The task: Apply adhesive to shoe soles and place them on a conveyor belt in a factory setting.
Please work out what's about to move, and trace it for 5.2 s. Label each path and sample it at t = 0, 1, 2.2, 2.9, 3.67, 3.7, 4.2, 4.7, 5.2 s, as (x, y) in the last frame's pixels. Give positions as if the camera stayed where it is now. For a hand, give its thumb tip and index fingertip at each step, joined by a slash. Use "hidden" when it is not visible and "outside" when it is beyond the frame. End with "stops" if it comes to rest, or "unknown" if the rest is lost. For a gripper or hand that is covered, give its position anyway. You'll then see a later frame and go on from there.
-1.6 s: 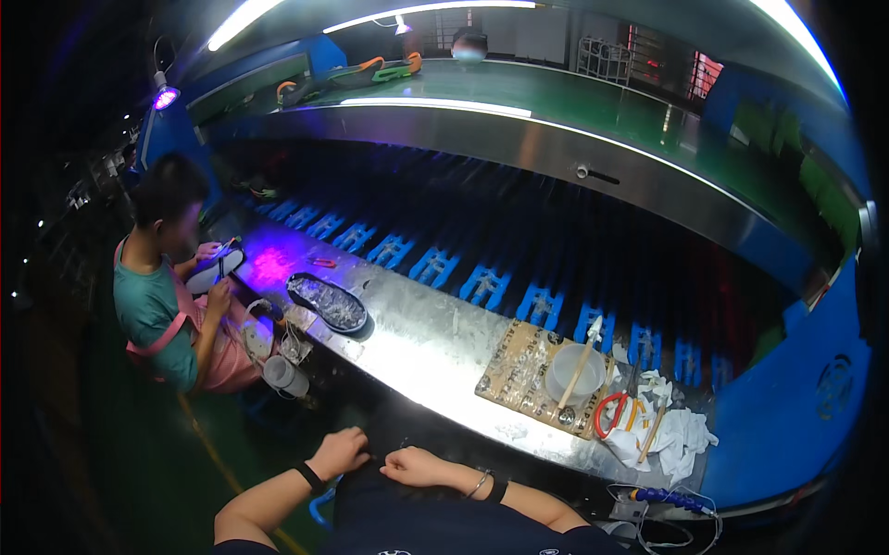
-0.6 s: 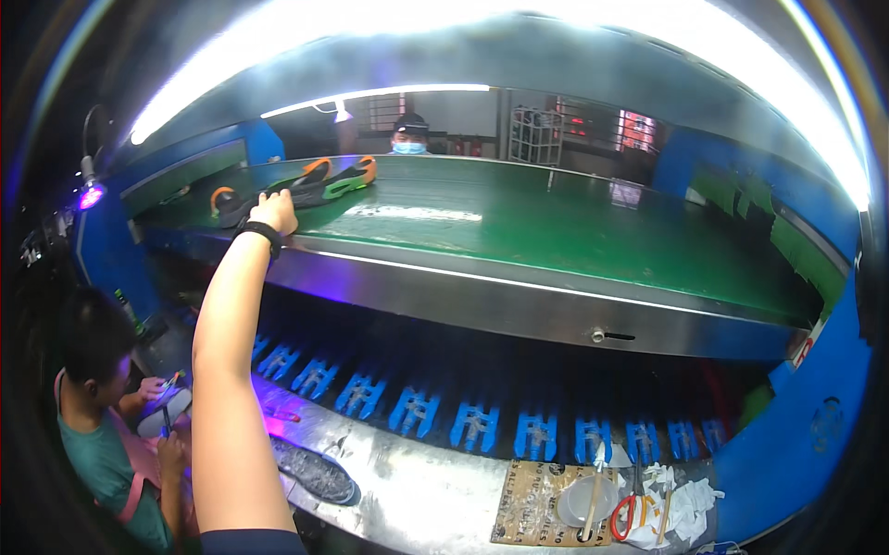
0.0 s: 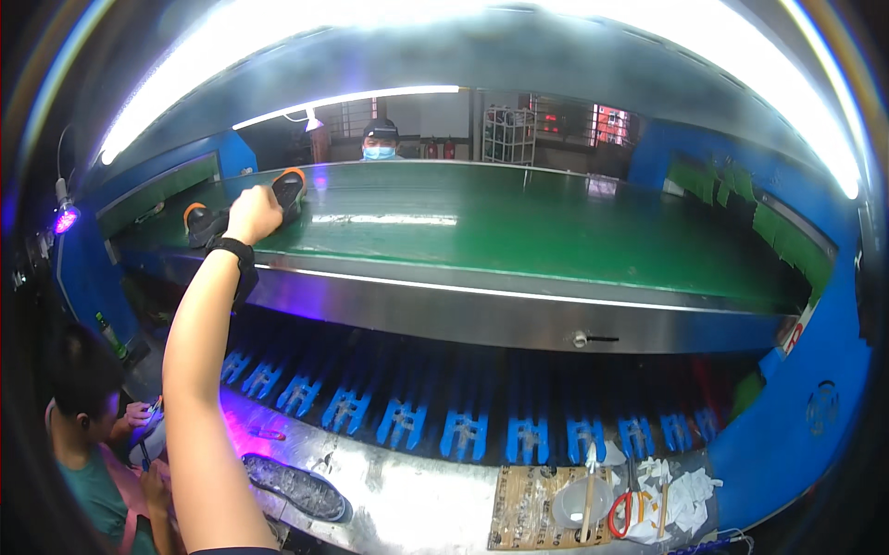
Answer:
black shoe sole with orange heel: (282, 198) (272, 211) (441, 505) (405, 544) outside (392, 554) stops
wooden-handled glue brush: (589, 497) (589, 497) (589, 497) (589, 497) (592, 500) (591, 497) (625, 483) (666, 489) (658, 492)
left hand: (276, 211)/(273, 208) (226, 209)/(220, 209) outside/(428, 534) (368, 512)/(422, 507) (377, 526)/(426, 527) (380, 525)/(429, 525) stops
right hand: outside outside (462, 554)/(471, 525) outside (599, 510)/(585, 502) (599, 509)/(586, 500) (624, 484)/(624, 478) (660, 481)/(667, 481) (659, 481)/(656, 476)

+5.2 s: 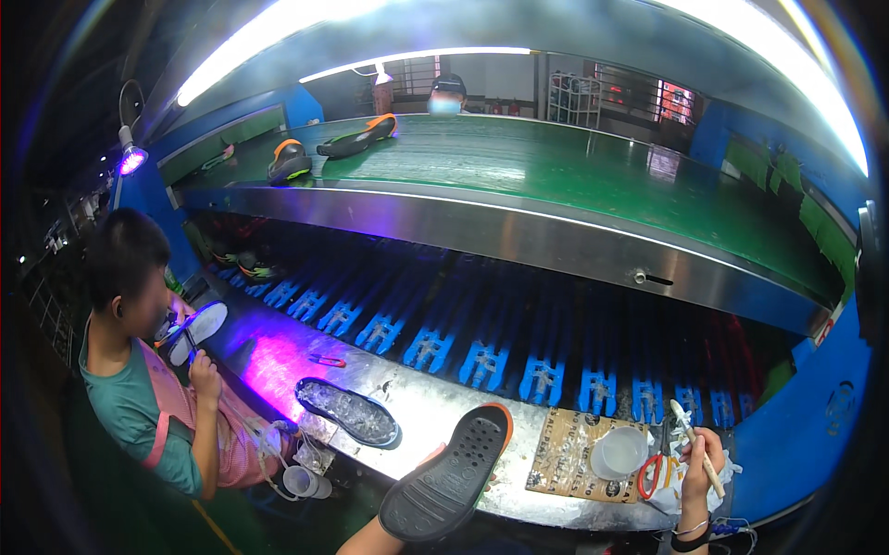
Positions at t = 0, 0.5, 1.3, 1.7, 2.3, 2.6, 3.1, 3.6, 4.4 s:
black shoe sole with orange heel: (447, 475) (451, 476) (457, 475) (456, 491) (441, 476) (440, 484) (448, 478) (445, 483) (474, 484)
wooden-handled glue brush: (697, 450) (699, 452) (698, 451) (703, 448) (698, 455) (694, 461) (672, 439) (658, 439) (670, 440)
left hand: (442, 446)/(484, 451) (450, 452)/(488, 458) (454, 446)/(496, 453) (451, 463)/(490, 462) (445, 455)/(472, 449) (438, 457)/(477, 462) (455, 445)/(493, 457) (452, 452)/(491, 465) (471, 450)/(507, 456)
right hand: (699, 439)/(696, 435) (688, 450)/(691, 441) (684, 448)/(686, 438) (690, 444)/(690, 442) (684, 452)/(684, 448) (679, 458)/(680, 455) (653, 440)/(654, 440) (642, 442)/(643, 443) (653, 440)/(653, 438)

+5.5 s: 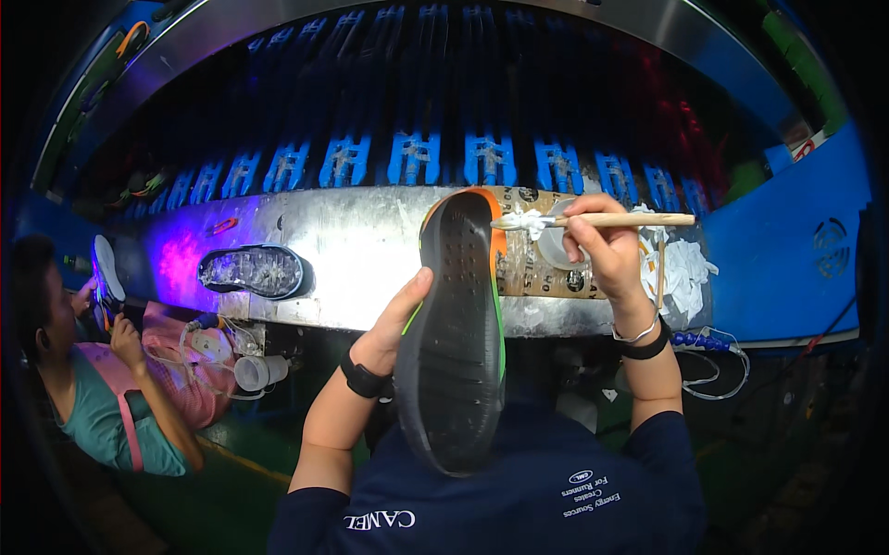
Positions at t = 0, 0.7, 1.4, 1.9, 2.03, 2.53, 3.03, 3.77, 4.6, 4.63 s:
wooden-handled glue brush: (594, 219) (601, 228) (594, 212) (593, 221) (595, 221) (597, 223) (578, 250) (625, 218) (612, 225) (608, 230)
left hand: (427, 265)/(471, 272) (437, 260)/(466, 242) (450, 273)/(480, 263) (446, 263)/(482, 268) (445, 263)/(483, 270) (445, 269)/(479, 269) (445, 268)/(466, 252) (436, 268)/(454, 248) (437, 262)/(461, 250) (440, 261)/(462, 249)
right hand: (575, 224)/(570, 215) (570, 233)/(572, 218) (559, 217)/(560, 202) (562, 223)/(562, 212) (562, 222)/(562, 210) (561, 224)/(563, 216) (545, 254)/(548, 253) (600, 218)/(599, 216) (592, 221)/(589, 222) (583, 225)/(581, 225)

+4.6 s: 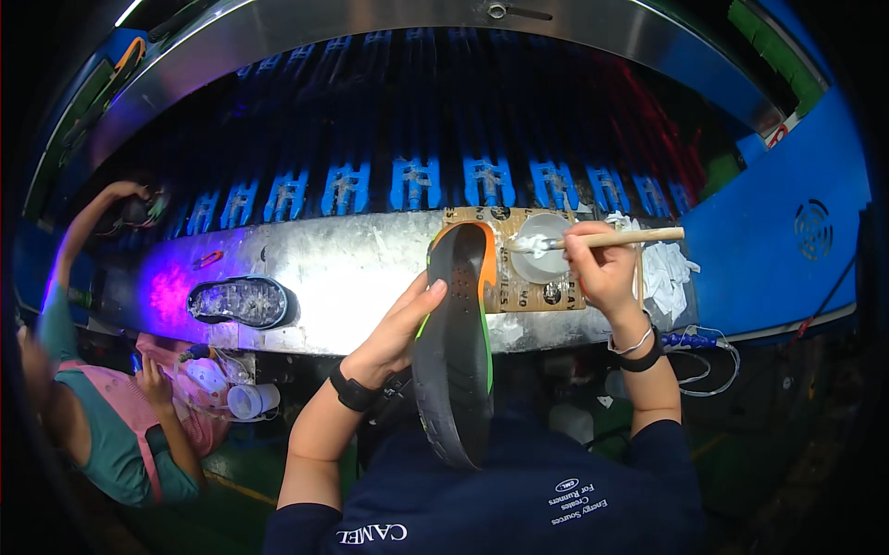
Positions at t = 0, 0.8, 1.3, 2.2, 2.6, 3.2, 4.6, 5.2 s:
black shoe sole with orange heel: (456, 343) (458, 343) (455, 340) (451, 340) (445, 331) (449, 321) outside outside
wooden-handled glue brush: (597, 240) (568, 259) (571, 247) (555, 263) (563, 293) (572, 331) (676, 313) (667, 298)
left hand: (441, 282)/(459, 269) (444, 279)/(455, 260) (441, 282)/(450, 259) (436, 275)/(444, 253) (432, 268)/(440, 243) (439, 259)/(441, 231) (581, 68)/(571, 43) (186, 34)/(191, 20)
right hand: (573, 238)/(571, 238) (527, 272)/(526, 269) (540, 256)/(539, 252) (517, 272)/(518, 268) (519, 308)/(520, 304) (531, 348)/(529, 346) (674, 305)/(667, 303) (665, 291)/(658, 289)

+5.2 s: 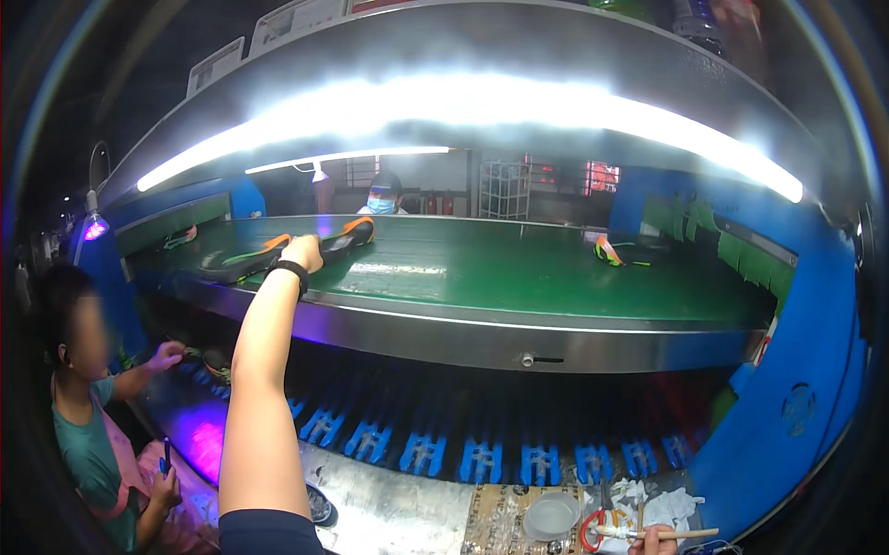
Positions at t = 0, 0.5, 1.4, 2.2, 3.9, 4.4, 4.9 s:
black shoe sole with orange heel: (338, 240) (336, 252) (284, 304) (435, 553) (459, 460) (458, 459) (474, 471)
wooden-handled glue brush: (656, 534) (647, 531) (637, 533) (593, 501) (556, 524) (556, 525) (563, 518)
left hand: (310, 255)/(316, 242) (344, 268)/(329, 261) (223, 300)/(223, 268) outside/(431, 543) (460, 528)/(461, 469) (460, 529)/(462, 474) (471, 522)/(472, 466)
right hand: (654, 530)/(647, 530) (646, 526)/(641, 528) (634, 529)/(629, 529) (573, 503)/(575, 504) (530, 532)/(530, 530) (532, 532)/(531, 529) (537, 518)/(538, 515)

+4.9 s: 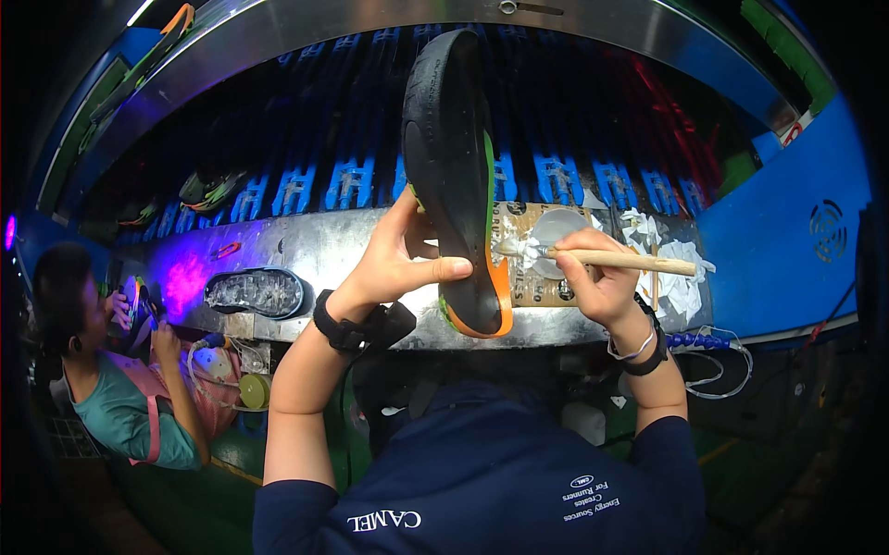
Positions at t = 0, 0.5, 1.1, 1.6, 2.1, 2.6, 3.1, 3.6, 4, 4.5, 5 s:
black shoe sole with orange heel: (457, 183) (464, 191) (474, 205) (488, 218) (477, 205) (475, 200) (500, 197) outside stops
black shoe sole with orange heel: (143, 67) (143, 67) (143, 67) (143, 67) (143, 67) (143, 67) (143, 67) (143, 67) (167, 37) (137, 34) (413, 301)
wooden-handled glue brush: (594, 257) (588, 260) (611, 238) (611, 205) (605, 252) (591, 303) (734, 324) (723, 323) (716, 304) (711, 287) (688, 270)
left hand: (468, 267)/(453, 178) (475, 269)/(461, 181) (486, 274)/(471, 184) (498, 288)/(485, 198) (493, 275)/(476, 181) (496, 271)/(478, 180) (505, 162)/(555, 155) outside (142, 39)/(95, 75) (86, 66)/(85, 71) (376, 244)/(381, 244)
right hand: (559, 255)/(560, 250) (544, 258)/(546, 255) (561, 232)/(565, 227) (579, 197)/(575, 183) (574, 249)/(566, 232) (559, 302)/(553, 294) (731, 327)/(731, 308) (720, 326)/(721, 310) (715, 301)/(712, 290) (702, 285)/(695, 275) (685, 263)/(676, 255)

